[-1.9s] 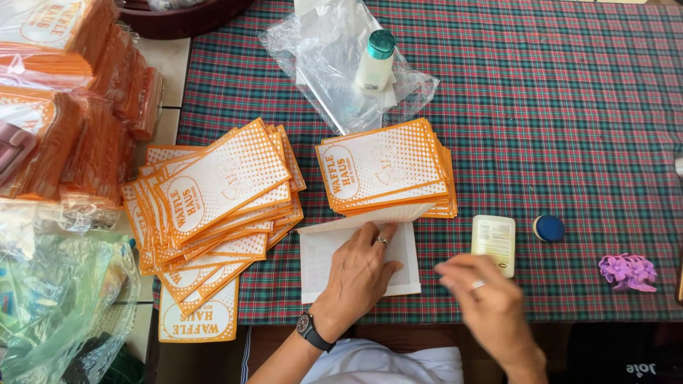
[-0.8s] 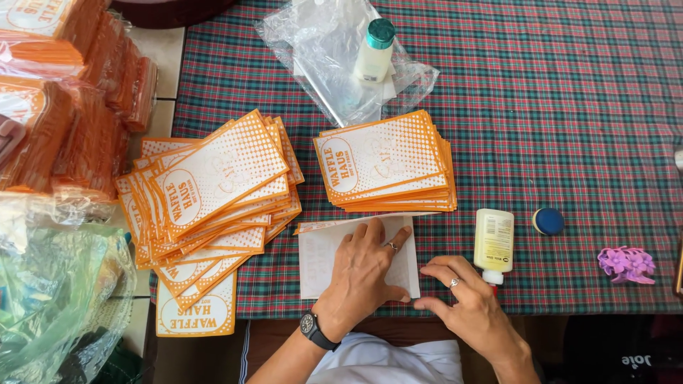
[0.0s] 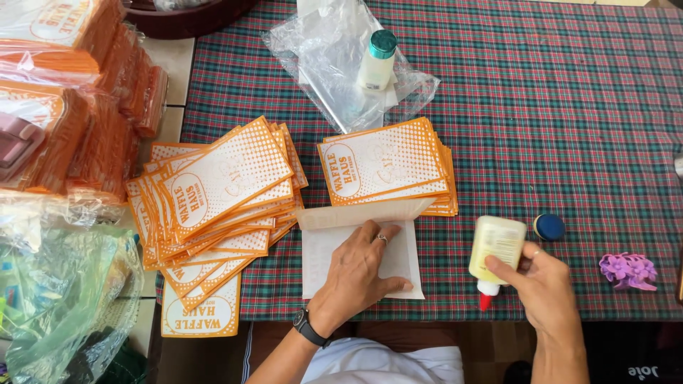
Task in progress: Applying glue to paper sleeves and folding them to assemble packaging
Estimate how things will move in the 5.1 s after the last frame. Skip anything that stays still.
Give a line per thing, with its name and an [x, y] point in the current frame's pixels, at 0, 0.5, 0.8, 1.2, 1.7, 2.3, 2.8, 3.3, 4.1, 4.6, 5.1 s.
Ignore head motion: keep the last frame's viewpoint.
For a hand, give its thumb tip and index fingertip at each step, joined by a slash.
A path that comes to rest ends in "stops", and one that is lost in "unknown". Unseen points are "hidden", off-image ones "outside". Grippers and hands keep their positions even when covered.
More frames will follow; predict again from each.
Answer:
glue bottle with red nozzle: [495, 255] [464, 248] [462, 222] [467, 256] [498, 280] [452, 284] [351, 299] [475, 246] [484, 246] stops
orange and white paper sleeve: [361, 254] [360, 258] [361, 258] [360, 258] [359, 254] [359, 247] [364, 222] [356, 251] [361, 259] stops
left hand: [409, 287]/[397, 228] [405, 304]/[394, 225] [404, 311]/[395, 224] [399, 317]/[395, 221] [400, 288]/[392, 232] [373, 285]/[391, 236] [379, 242]/[394, 231] [398, 291]/[395, 292] [327, 302]/[338, 291] [327, 299]/[337, 290] [333, 307]/[338, 294]
right hand: [490, 262]/[495, 243] [455, 259]/[476, 240] [451, 229]/[470, 218] [457, 266]/[470, 253] [487, 287]/[503, 272] [439, 290]/[453, 276] [352, 300]/[360, 280] [495, 252]/[514, 230] [417, 295]/[411, 287] [412, 293]/[411, 289] [415, 288]/[414, 283]

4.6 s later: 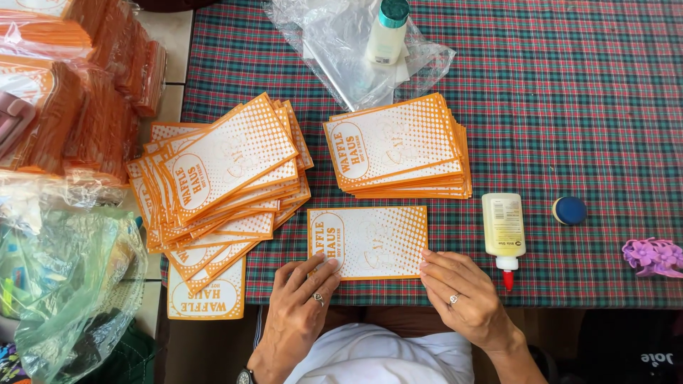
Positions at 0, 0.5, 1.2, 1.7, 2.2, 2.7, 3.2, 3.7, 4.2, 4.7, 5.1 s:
orange and white paper sleeve: [367, 243] [367, 244] [365, 245] [367, 246] [367, 245] [372, 269] [236, 162] stops
orange and white paper sleeve: [392, 140] [392, 140] [392, 140] [392, 140] [392, 140] [387, 138] [383, 250] [387, 248] [386, 246] [385, 242] [397, 230]
orange and white paper sleeve: hidden hidden hidden hidden hidden hidden [375, 203] [390, 234] stops
left hand: [331, 284]/[341, 275] [337, 291]/[342, 278] [383, 255]/[386, 241] [331, 230]/[327, 207] [368, 276]/[306, 209] [366, 286]/[388, 253] [270, 200]/[239, 152] [364, 256]/[363, 248] [371, 242]/[370, 238] [373, 330]/[362, 288] [329, 255]/[353, 250]
right hand: [419, 278]/[418, 274] [422, 274]/[421, 268] [427, 276]/[412, 216] [426, 280]/[413, 218] [438, 302]/[415, 219] [447, 180]/[410, 141] [407, 287]/[397, 260] [472, 266]/[459, 243] [481, 263]/[461, 262] [442, 262]/[403, 231] [409, 277]/[394, 254]

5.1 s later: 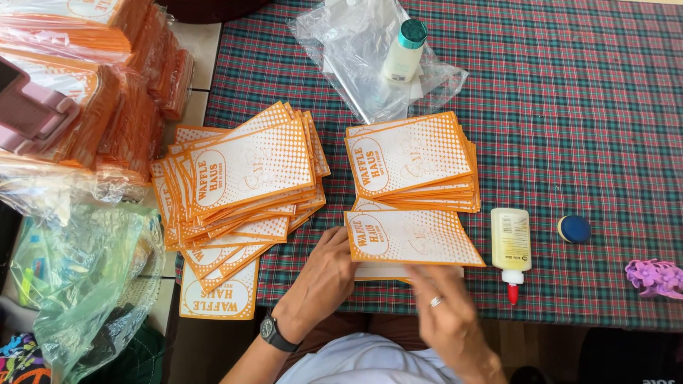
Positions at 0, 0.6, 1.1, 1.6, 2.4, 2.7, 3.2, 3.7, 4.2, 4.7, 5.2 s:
left hand: [342, 263]/[366, 258] [360, 256]/[344, 265] [359, 270]/[348, 270] [367, 277]/[355, 271] [365, 281]/[356, 277] [366, 278]/[355, 280] [367, 278]/[366, 274] [371, 272]/[369, 268] [370, 278]/[365, 270] [370, 278]/[371, 267] [371, 276]/[364, 274]
right hand: [421, 287]/[407, 264] [367, 307]/[365, 278] [368, 307]/[364, 279] [368, 308]/[365, 279] [413, 312]/[410, 285] [413, 308]/[411, 281] [390, 307]/[389, 282] [364, 330]/[362, 285] [423, 320]/[426, 282] [470, 299]/[478, 279] [401, 307]/[402, 279]

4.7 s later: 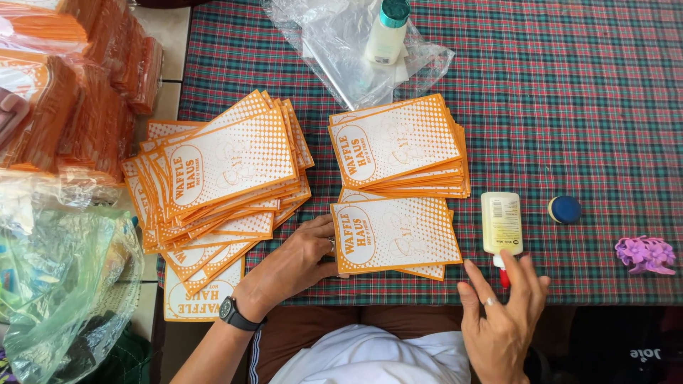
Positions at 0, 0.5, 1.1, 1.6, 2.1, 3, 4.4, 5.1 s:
glue bottle with red nozzle: [502, 228] [502, 228] [502, 228] [502, 228] [502, 228] [484, 209] [510, 262] [423, 266]
orange and white paper sleeve: [395, 235] [395, 235] [393, 235] [395, 222] [374, 212] [372, 223] [369, 225] [370, 219]
left hand: [358, 270]/[359, 259] [359, 268]/[351, 267] [357, 265]/[351, 262] [350, 271]/[345, 195] [398, 243]/[404, 218] [406, 265]/[385, 229] [409, 271]/[397, 208] [387, 234]/[397, 218]
right hand: [461, 285]/[468, 265] [391, 298]/[391, 269] [356, 322]/[345, 279] [433, 288]/[439, 262] [433, 286]/[430, 263] [476, 219]/[498, 202] [506, 273]/[523, 255] [416, 273]/[430, 264]

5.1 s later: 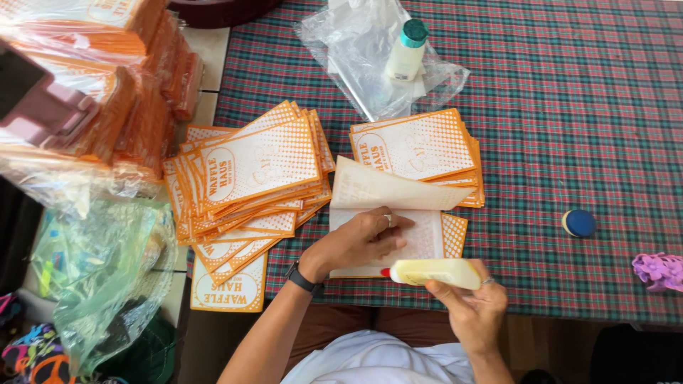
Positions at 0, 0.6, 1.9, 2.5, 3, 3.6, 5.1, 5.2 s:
glue bottle with red nozzle: [438, 273] [500, 252] [536, 254] stops
orange and white paper sleeve: [387, 226] [384, 231] [386, 241] [390, 245] [409, 301] [397, 301] [370, 254] [370, 255]
left hand: [404, 241]/[413, 227] [409, 250]/[411, 238] [352, 279]/[359, 263] [360, 267]/[352, 270] [353, 284]/[358, 268] [347, 279]/[337, 282] [398, 316]/[404, 294] [401, 315]/[402, 295]
right hand: [430, 280]/[444, 272] [507, 263]/[518, 229] [444, 275]/[431, 259] [442, 279]/[446, 259] [482, 278]/[480, 268] [470, 284]/[469, 273] [443, 258]/[440, 228] [449, 247]/[443, 223]

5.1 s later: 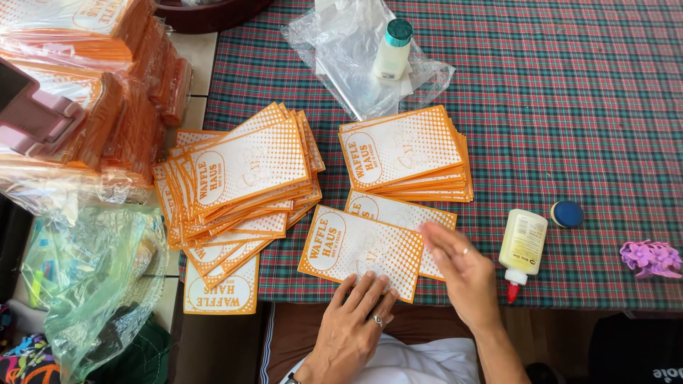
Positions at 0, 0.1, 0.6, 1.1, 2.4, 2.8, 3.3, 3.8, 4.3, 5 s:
orange and white paper sleeve: [362, 253] [361, 254] [371, 255] [372, 260] [244, 157] stops
orange and white paper sleeve: [403, 220] [403, 220] [403, 220] [403, 220] [394, 249] [388, 250] [401, 248] [415, 243] stops
left hand: [391, 313]/[397, 291] [394, 311]/[394, 292] [333, 235]/[337, 207] [363, 273]/[348, 234] [371, 278]/[369, 268] [359, 260]/[365, 252] [398, 301]/[388, 292] [363, 253]/[351, 263] [366, 276]/[354, 268] [369, 289]/[357, 267]
right hand: [433, 254]/[429, 224] [438, 242]/[432, 219] [394, 279]/[405, 241] [420, 275]/[421, 243] [471, 266]/[462, 242] [463, 269]/[446, 274] [457, 272]/[427, 245] [379, 314]/[376, 285] [384, 306]/[374, 286] [388, 306]/[374, 287]

